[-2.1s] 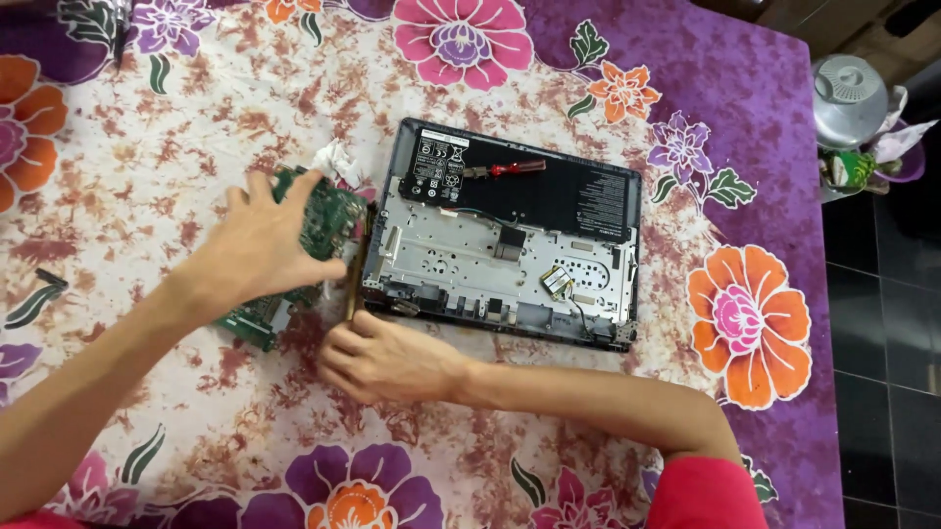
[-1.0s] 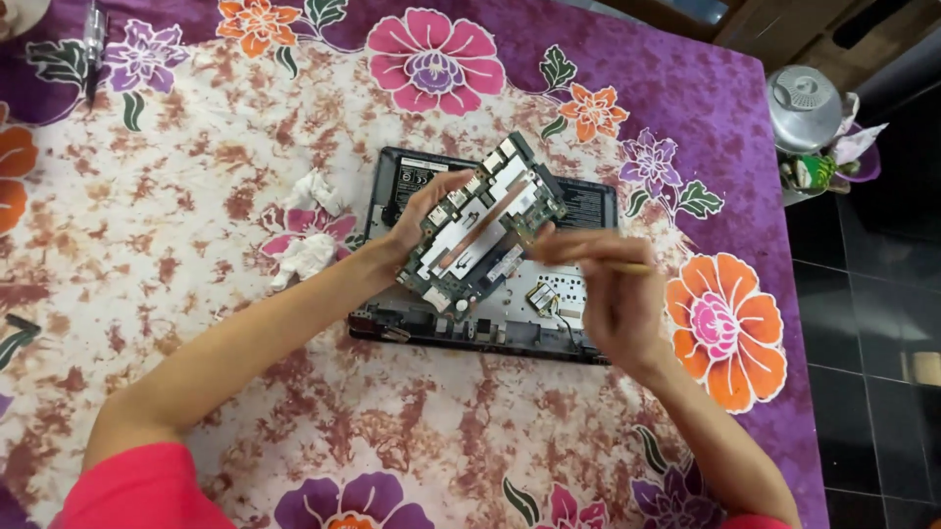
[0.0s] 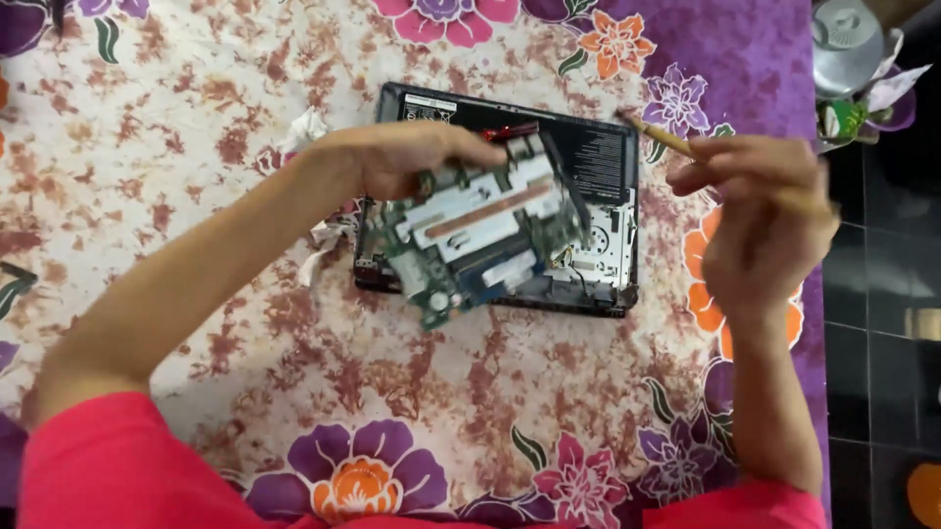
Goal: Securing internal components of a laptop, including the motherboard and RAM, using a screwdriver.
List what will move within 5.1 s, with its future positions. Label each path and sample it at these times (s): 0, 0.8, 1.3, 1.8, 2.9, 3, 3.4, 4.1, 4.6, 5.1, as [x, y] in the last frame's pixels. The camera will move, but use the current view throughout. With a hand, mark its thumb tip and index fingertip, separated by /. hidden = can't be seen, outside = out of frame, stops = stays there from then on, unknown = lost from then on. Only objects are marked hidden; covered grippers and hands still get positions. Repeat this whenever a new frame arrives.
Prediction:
green laptop motherboard: [482, 223] [485, 224] [474, 210] [471, 206] [473, 206] [475, 208] [476, 213] [511, 197] stops
yellow-handled small brush: [720, 169] [566, 245] [542, 247] [544, 248] [540, 248] [538, 252] [555, 272] [611, 285] [576, 279] [596, 269]
blue RAM stick: [496, 272] [468, 248] [470, 249] [470, 246] [470, 246] [467, 247] [471, 253] [512, 244] [508, 221] [503, 228]
left hand: [507, 161]/[506, 169] [515, 174]/[518, 166] [420, 219]/[436, 246] [418, 218]/[444, 243] [427, 226]/[436, 233] [430, 229]/[434, 232] [436, 235]/[432, 231] [511, 274]/[517, 221] [505, 245]/[513, 206] [499, 237]/[509, 189]
right hand: [732, 168]/[718, 166] [542, 255]/[526, 257] [521, 259]/[510, 263] [522, 258]/[509, 264] [501, 271]/[497, 251] [492, 266]/[492, 249] [502, 272]/[504, 264] [562, 281]/[555, 263] [552, 291]/[543, 265] [575, 262]/[564, 265]

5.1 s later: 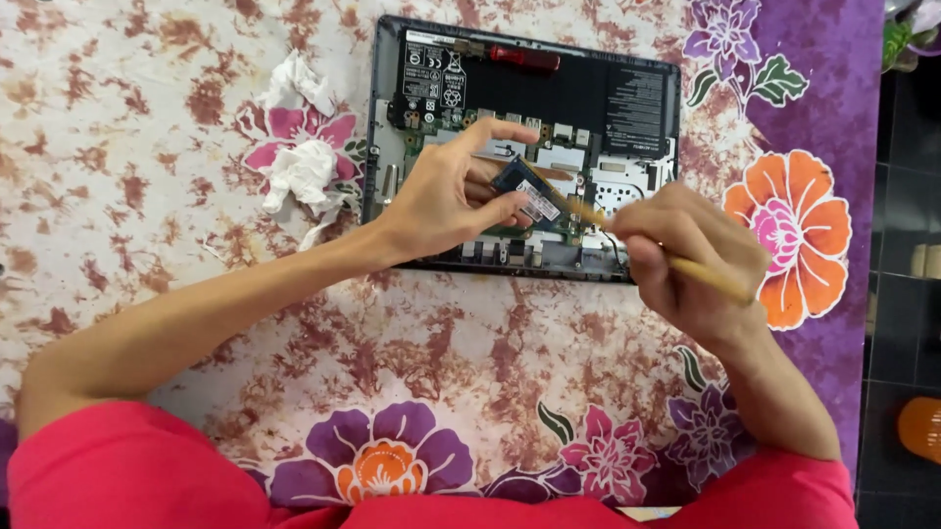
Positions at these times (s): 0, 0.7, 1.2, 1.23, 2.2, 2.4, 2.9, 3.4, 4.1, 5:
yellow-handled small brush: [647, 244] [641, 249] [629, 244] [629, 244] [645, 230] [646, 230] [617, 245] [664, 248] [674, 239] [619, 126]
blue RAM stick: [529, 193] [533, 194] [532, 190] [533, 189] [529, 191] [531, 188] [531, 185] [532, 189] [543, 233] hidden
left hand: [525, 203]/[536, 146] [530, 205]/[540, 169] [531, 206]/[539, 170] [529, 207]/[538, 169] [529, 210]/[535, 170] [530, 208]/[534, 166] [526, 206]/[539, 171] [527, 205]/[531, 150] [515, 228]/[515, 235] [518, 205]/[522, 134]
right hand: [625, 238]/[605, 238] [622, 237]/[620, 245] [614, 255]/[597, 232] [611, 252]/[594, 233] [625, 225]/[603, 214] [629, 225]/[612, 216] [605, 252]/[600, 245] [651, 232]/[628, 236] [653, 230]/[624, 242] [405, 174]/[353, 141]

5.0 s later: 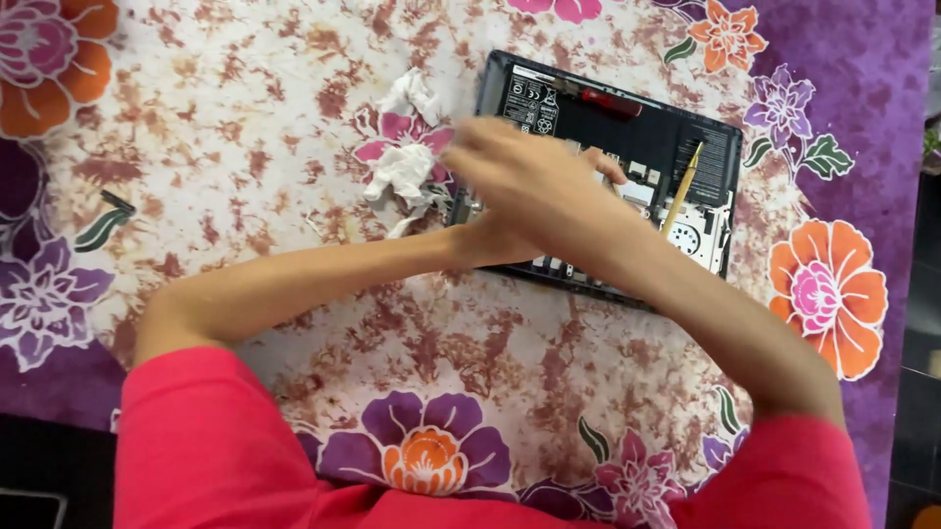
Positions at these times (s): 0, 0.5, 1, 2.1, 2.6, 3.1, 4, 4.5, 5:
blue RAM stick: hidden hidden hidden [605, 200] [617, 204] [617, 207] [615, 207] [623, 210] [616, 209]
crumpled white tissue: [401, 170] [447, 149] [586, 206] [621, 199] [632, 218] [649, 210] [632, 217] [643, 221] [628, 215]
left hand: [600, 228]/[618, 166] [608, 236]/[588, 196] [624, 242]/[614, 200] [621, 227]/[606, 193] [619, 230]/[606, 192] [616, 228]/[605, 191] [617, 229]/[608, 197] stops
right hand: [505, 187]/[470, 151] [482, 196]/[458, 152] [614, 224]/[610, 208] [617, 228]/[620, 202] [651, 243]/[637, 221] [655, 229]/[652, 209] [645, 236]/[649, 232] [664, 243]/[654, 231] [658, 246]/[645, 231]

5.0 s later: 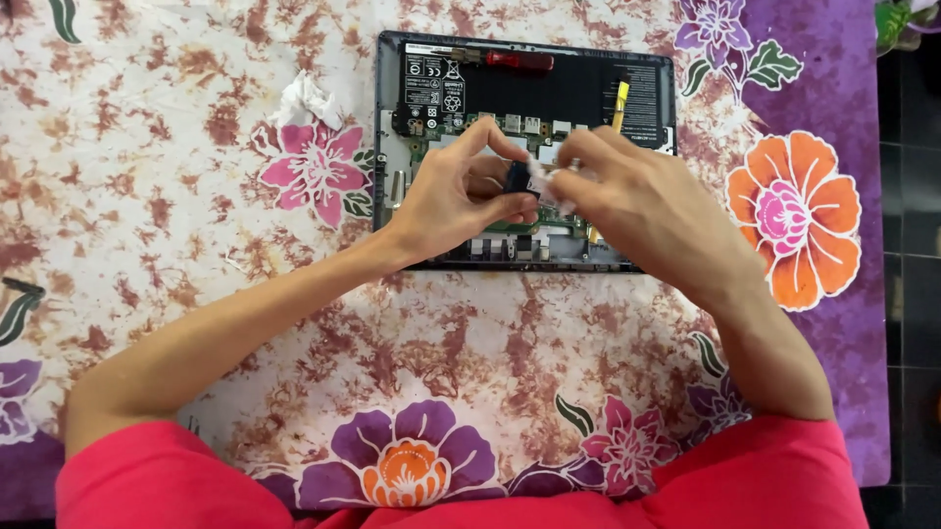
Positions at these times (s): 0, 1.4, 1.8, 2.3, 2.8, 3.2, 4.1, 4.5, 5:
blue RAM stick: [522, 178] [515, 173] [516, 172] [527, 168] [526, 170] [526, 171] [536, 179] [534, 178] [542, 180]
crumpled white tissue: [544, 179] [536, 170] [536, 176] [541, 179] [539, 182] [536, 183] [558, 194] [553, 193] [609, 183]
right hand: [583, 205]/[564, 192] [560, 197]/[549, 181] [567, 195]/[564, 198] [575, 195]/[566, 190] [579, 197]/[559, 193] [577, 197]/[557, 190] [589, 200]/[576, 206] [590, 203]/[570, 206] [621, 177]/[598, 179]

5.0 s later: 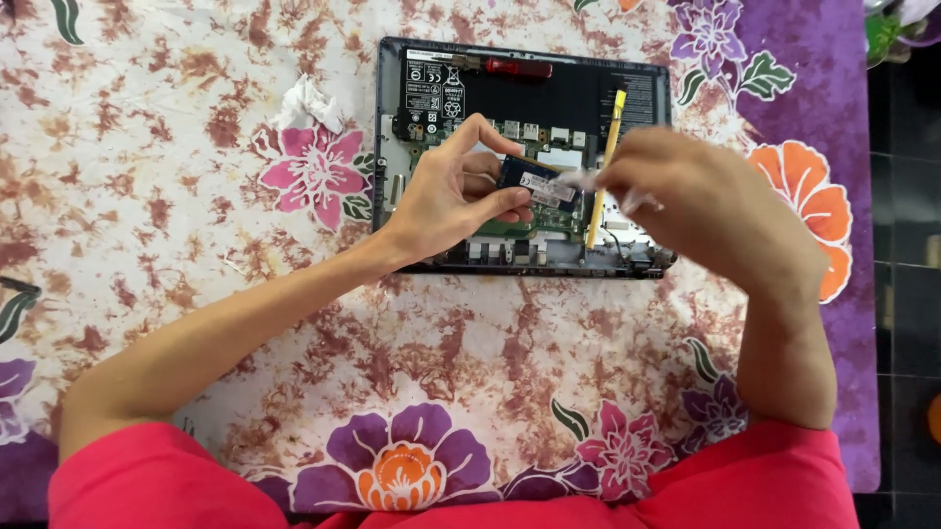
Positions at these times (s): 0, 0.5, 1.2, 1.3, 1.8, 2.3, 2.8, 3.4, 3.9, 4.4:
yellow-handled small brush: [607, 159] [607, 159] [607, 159] [607, 159] [607, 159] [607, 159] [571, 222] [484, 210] [476, 230] [508, 220]
blue RAM stick: [538, 184] [537, 189] [536, 195] [533, 190] [516, 148] [477, 73] [486, 106] [488, 120] stops
crumpled white tissue: [603, 187] [543, 172] [558, 205] [566, 208] [623, 81] [600, 142] stops
left hand: [527, 200]/[514, 163] [521, 201]/[513, 138] [520, 203]/[515, 145] [519, 201]/[512, 144] [506, 165]/[478, 131] [464, 93]/[433, 58] [475, 118]/[455, 94] [481, 128]/[464, 106] stops
right hand: [616, 182]/[593, 183] [564, 183]/[525, 171] [553, 195]/[554, 190] [572, 199]/[572, 191] [629, 81]/[637, 67] [631, 191]/[607, 171] [581, 219]/[580, 213] [521, 212]/[513, 209] [517, 227]/[514, 223] [542, 214]/[535, 223]

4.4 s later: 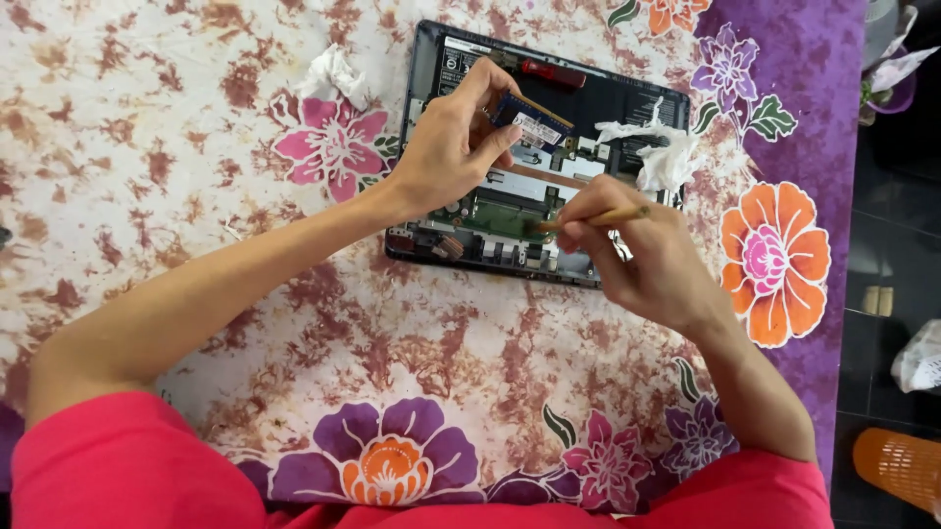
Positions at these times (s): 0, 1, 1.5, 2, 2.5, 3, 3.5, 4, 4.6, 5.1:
yellow-handled small brush: [591, 220] [561, 237] [581, 252] [583, 244] [581, 255] [587, 261] [586, 263] [584, 257] [612, 266] [616, 171]
blue RAM stick: [532, 123] [535, 242] [517, 215] [509, 222] [506, 218] [511, 218] [508, 216] [507, 216] [536, 223] [536, 223]
left hand: [522, 129]/[513, 108] [503, 234]/[505, 190] [483, 230]/[486, 200] [489, 227]/[470, 211] [485, 219]/[467, 207] [484, 222]/[471, 201] [484, 223]/[477, 187] [475, 225]/[485, 185] [515, 266]/[525, 247] [530, 253]/[534, 225]
right hand: [577, 219]/[568, 227] [541, 240]/[540, 223] [555, 219]/[533, 212] [540, 226]/[526, 214] [539, 240]/[525, 220] [557, 235]/[525, 216] [543, 234]/[524, 216] [535, 244]/[521, 220] [578, 244]/[557, 234] [613, 160]/[598, 130]

